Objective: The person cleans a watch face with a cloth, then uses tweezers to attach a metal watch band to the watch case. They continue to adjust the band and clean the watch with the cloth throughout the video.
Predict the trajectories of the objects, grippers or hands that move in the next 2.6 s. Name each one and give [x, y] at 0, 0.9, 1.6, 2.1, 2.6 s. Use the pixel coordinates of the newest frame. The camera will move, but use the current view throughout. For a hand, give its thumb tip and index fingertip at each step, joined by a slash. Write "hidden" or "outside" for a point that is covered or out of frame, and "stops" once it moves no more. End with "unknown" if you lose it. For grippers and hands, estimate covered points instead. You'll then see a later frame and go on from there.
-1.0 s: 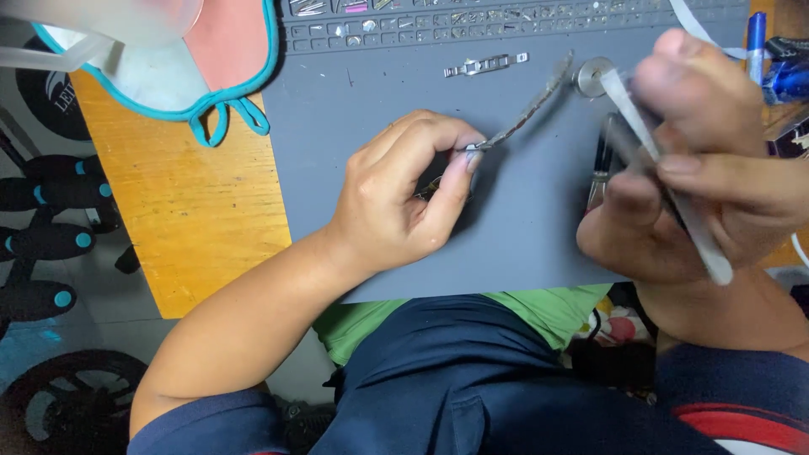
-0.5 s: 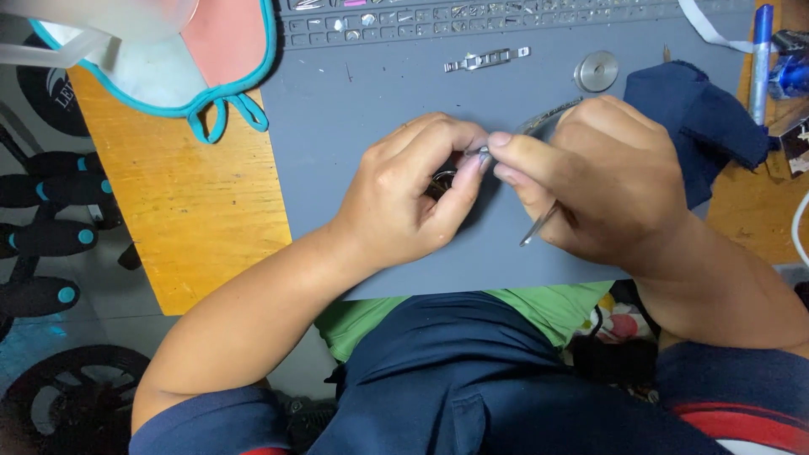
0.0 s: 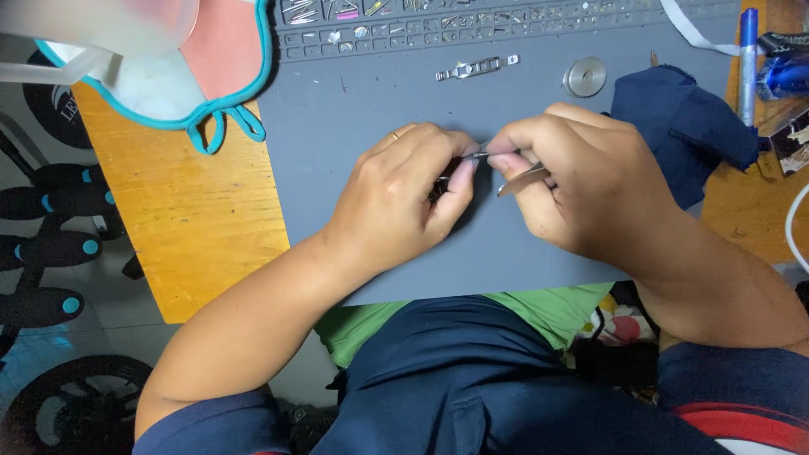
metal tweezers: [525, 178] [510, 187] [511, 187] [586, 146] [606, 151]
black-dial watch case: [441, 183] [444, 195] [441, 193] [448, 194] [453, 151]
silver metal link watch band: [483, 154] [475, 134] [482, 142] [526, 106] [537, 107]
left hand: [470, 163]/[472, 157] [468, 150]/[464, 162] [466, 145]/[471, 146] [448, 224]/[436, 168] [472, 176]/[475, 146]
right hand: [506, 149]/[503, 150] [470, 159]/[469, 118] [463, 157]/[471, 124] [505, 119]/[530, 77] [515, 120]/[541, 78]

